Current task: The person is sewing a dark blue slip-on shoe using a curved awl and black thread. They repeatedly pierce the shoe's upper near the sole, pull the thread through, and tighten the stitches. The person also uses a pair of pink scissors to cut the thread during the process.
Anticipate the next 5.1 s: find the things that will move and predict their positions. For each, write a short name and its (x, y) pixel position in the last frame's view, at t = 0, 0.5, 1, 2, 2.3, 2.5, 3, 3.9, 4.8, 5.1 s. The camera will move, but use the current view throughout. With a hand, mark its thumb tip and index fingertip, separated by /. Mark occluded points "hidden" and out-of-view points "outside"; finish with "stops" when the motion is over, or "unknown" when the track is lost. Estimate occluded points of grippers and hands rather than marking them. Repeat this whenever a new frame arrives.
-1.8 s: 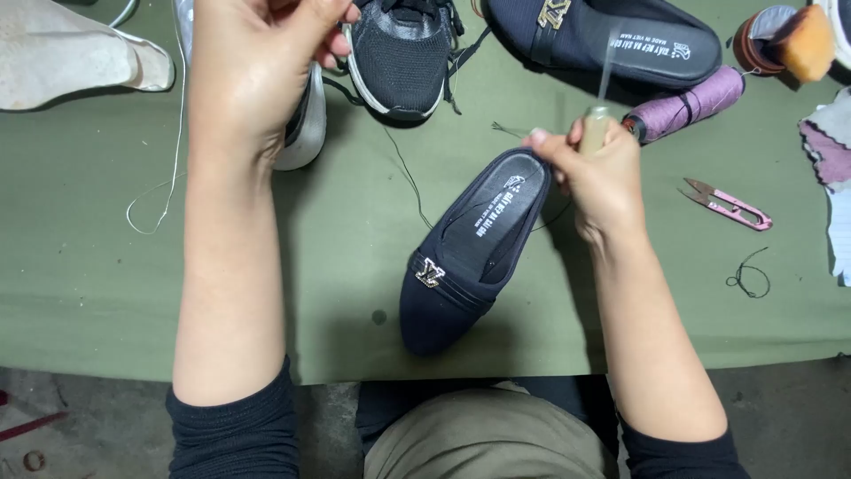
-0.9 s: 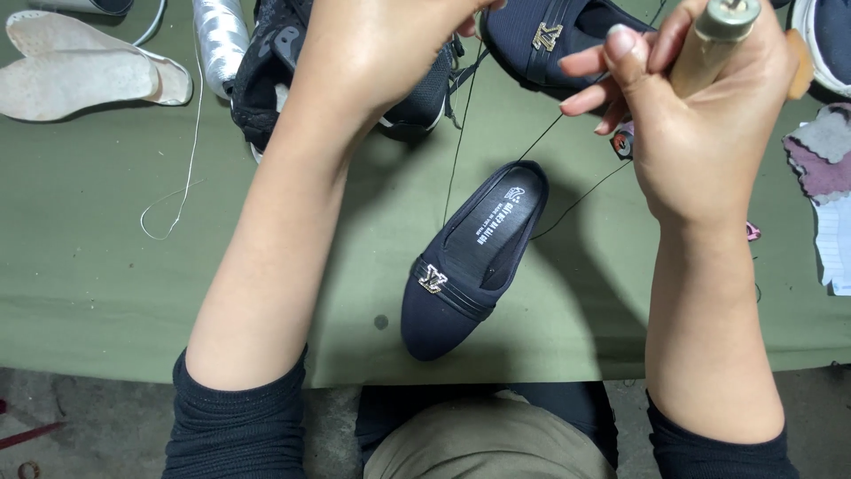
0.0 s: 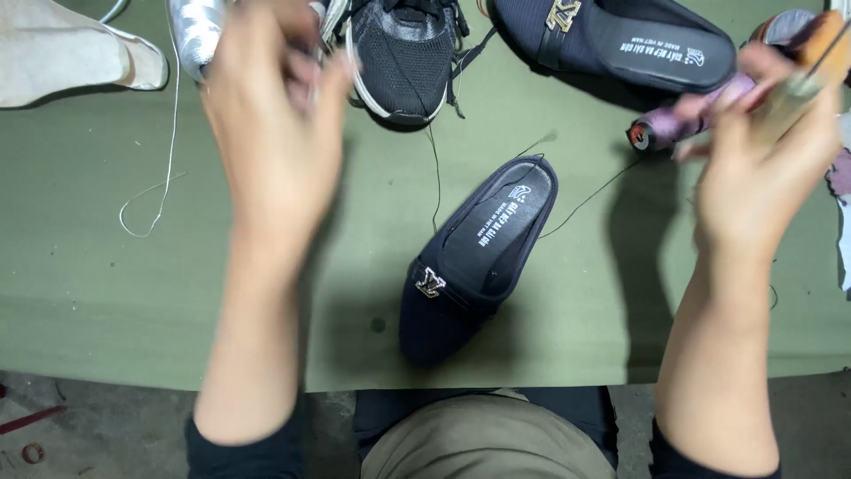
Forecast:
dark blue slip-on shoe: (476, 259) (477, 255) (465, 236) (471, 229) (473, 227) (472, 227) (476, 222) (473, 213) (485, 219) (482, 220)
wooden-handled awl: (793, 96) (540, 258) (519, 283) (556, 236) (514, 271) (506, 258) (491, 241) (506, 261) (502, 242) (501, 241)
left hand: (345, 61)/(316, 46) (444, 248)/(436, 248) (421, 214)/(418, 213) (470, 238)/(461, 221) (442, 213)/(432, 201) (427, 200)/(423, 199) (424, 201)/(422, 203) (422, 202)/(419, 203) (431, 207)/(430, 211) (429, 206)/(425, 206)
right hand: (731, 83)/(751, 88) (512, 253)/(512, 248) (500, 283)/(514, 253) (521, 232)/(532, 226) (514, 269)/(519, 239) (509, 273)/(497, 248) (506, 253)/(488, 235) (478, 276)/(500, 255) (524, 253)/(491, 230) (522, 258)/(491, 231)

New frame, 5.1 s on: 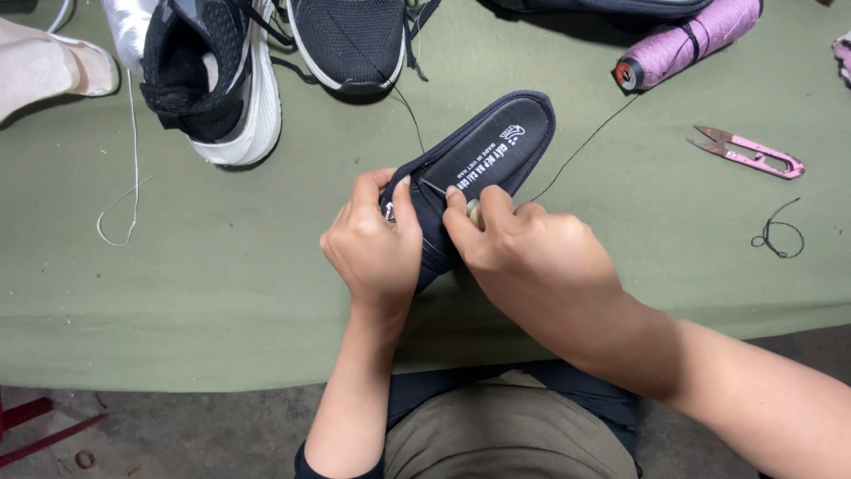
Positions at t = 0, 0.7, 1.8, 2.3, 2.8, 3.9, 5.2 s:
dark blue slip-on shoe: (452, 189) (462, 196) (456, 218) (467, 210) (483, 201) (475, 173) (498, 205)
wooden-handled awl: (472, 209) (491, 221) hidden (509, 241) (552, 264) (544, 267) (514, 223)
left hand: (395, 180)/(390, 181) (413, 187)/(410, 189) (419, 190)/(419, 196) (456, 222)/(433, 206) (475, 238)/(453, 216) (434, 201)/(447, 200) (454, 202)/(441, 219)
right hand: (497, 225)/(460, 199) (514, 231)/(478, 209) (512, 193)/(513, 208) (525, 240)/(489, 220) (558, 285)/(521, 243) (538, 272)/(520, 246) (535, 248)/(514, 217)

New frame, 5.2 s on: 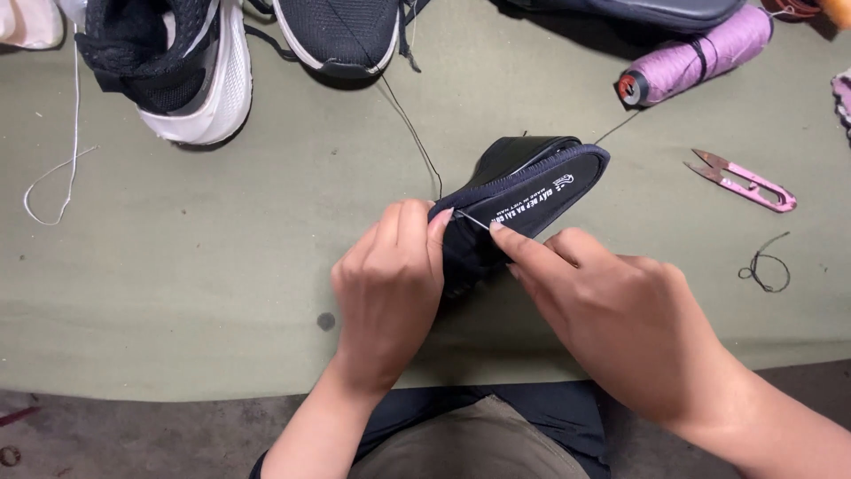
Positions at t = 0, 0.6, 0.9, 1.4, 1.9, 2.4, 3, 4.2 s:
dark blue slip-on shoe: (489, 216) (506, 219) (508, 218) (505, 212) (508, 218) (507, 204) (500, 185) (494, 183)
wooden-handled awl: (505, 237) (543, 254) (553, 248) (532, 231) (571, 291) (561, 291) (540, 305) (535, 294)
left hand: (441, 208)/(425, 226) (445, 209)/(430, 237) (447, 210)/(429, 234) (452, 209)/(435, 233) (507, 266)/(473, 229) (484, 261)/(467, 232) (451, 227)/(462, 223) (452, 218)/(464, 222)
right hand: (526, 267)/(506, 230) (547, 279)/(530, 245) (610, 279)/(526, 235) (599, 265)/(544, 241) (582, 350)/(541, 267) (565, 292)/(535, 263) (526, 303)/(519, 274) (536, 316)/(526, 273)

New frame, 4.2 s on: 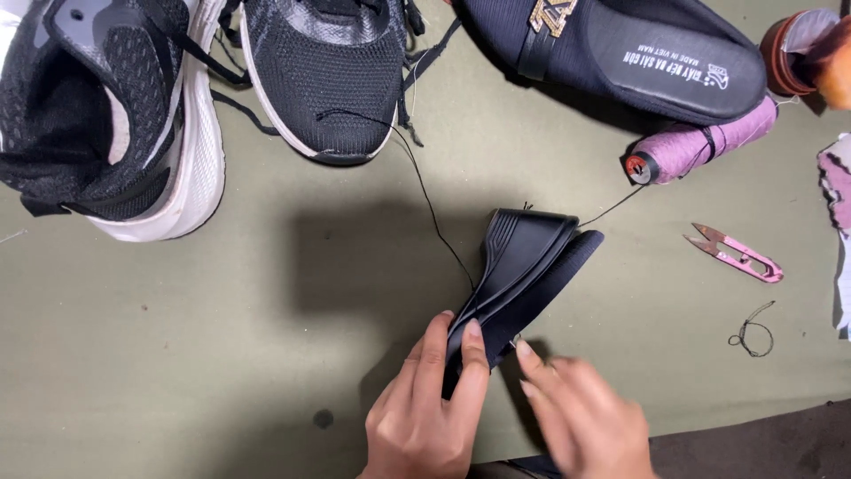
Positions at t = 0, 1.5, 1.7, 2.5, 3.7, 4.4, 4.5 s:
dark blue slip-on shoe: (505, 293) (494, 276) (496, 287) (501, 287) (490, 268) stops
wooden-handled awl: (535, 370) (529, 357) (529, 368) (521, 357) (521, 333) (502, 331) (507, 333)
left hand: (463, 334)/(474, 334) (448, 315)/(456, 315) (500, 363)/(456, 316) (458, 356)/(455, 290) (451, 335)/(445, 275) (456, 326)/(439, 271) (450, 322)/(440, 270)
right hand: (535, 389)/(525, 350) (508, 353)/(508, 331) (520, 383)/(515, 340) (536, 364)/(501, 375) (518, 349)/(516, 326) (501, 344)/(488, 333) (522, 331)/(487, 352)

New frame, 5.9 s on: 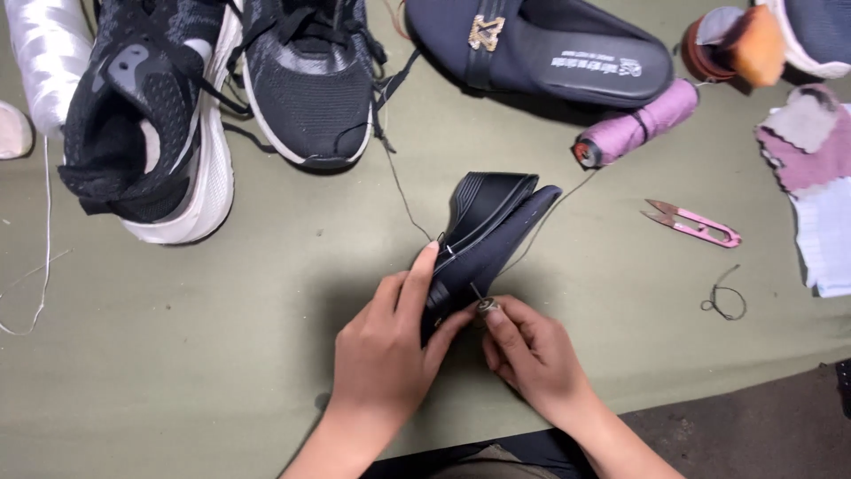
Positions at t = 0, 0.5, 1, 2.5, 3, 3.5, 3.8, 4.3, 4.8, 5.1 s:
dark blue slip-on shoe: (468, 259) (458, 282) (458, 276) (457, 271) (464, 257) (469, 258) (473, 260) (479, 256) (479, 252) (486, 256)
wooden-handled awl: (489, 309) (490, 314) (489, 311) (479, 309) (476, 308) (475, 318) (484, 319) (487, 329) (485, 331) (490, 342)
black thread: (403, 197) (403, 197) (429, 235) (411, 199) (418, 217) (411, 222) (407, 223) (410, 216) (408, 210) (399, 221)
left hand: (466, 304)/(431, 249) (418, 251)/(459, 226) (430, 250)/(420, 250) (444, 252)/(438, 265) (435, 267)/(430, 284) (453, 287)/(427, 262) (451, 284)/(433, 260) (456, 286)/(441, 262) (457, 283)/(437, 257) (461, 299)/(435, 275)
right hand: (493, 311)/(481, 336) (494, 317)/(468, 332) (491, 316)/(470, 330) (479, 316)/(463, 323) (474, 316)/(459, 322) (486, 315)/(458, 343) (481, 330)/(481, 323) (483, 342)/(490, 332) (487, 341)/(486, 346) (489, 351)/(480, 345)

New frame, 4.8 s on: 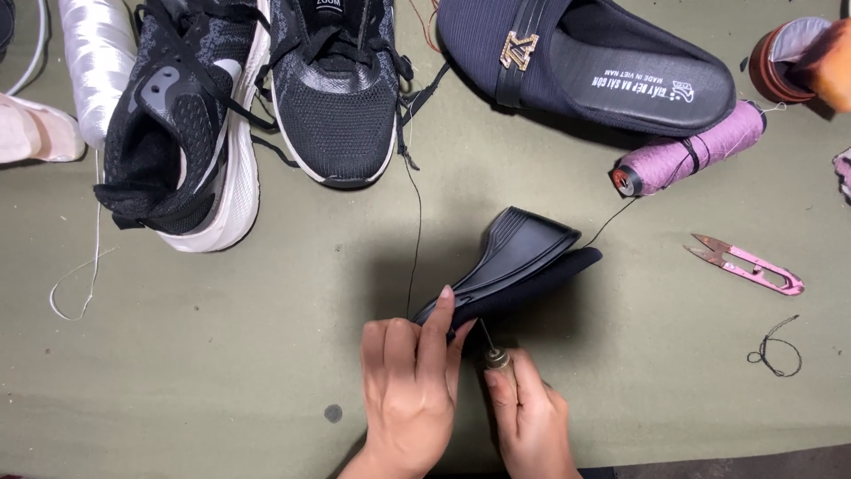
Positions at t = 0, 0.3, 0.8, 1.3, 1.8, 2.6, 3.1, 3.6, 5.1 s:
dark blue slip-on shoe: (489, 290) (496, 296) (494, 292) (488, 293) (452, 264) (442, 277) stops
wooden-handled awl: (497, 361) (500, 373) (497, 375) (497, 385) (480, 399) (561, 390) (549, 308) (527, 306) (519, 300)
black thread: (418, 242) (407, 254) (406, 246) (406, 249) (547, 283) (382, 285) (378, 290) (357, 283) (403, 268)
left hand: (465, 320)/(444, 293) (466, 340)/(441, 312) (457, 336)/(438, 312) (458, 332)/(438, 302) (382, 296)/(366, 264) (371, 294)/(393, 287) (370, 294)/(376, 306) (329, 302)/(334, 313) (395, 268)/(393, 261)
right hand: (498, 372)/(497, 376) (498, 385)/(491, 374) (501, 382)/(491, 400) (510, 370)/(492, 419) (487, 399)/(478, 429) (560, 409)/(573, 411) (553, 317)/(557, 329) (523, 320)/(552, 337) (519, 317)/(534, 299)

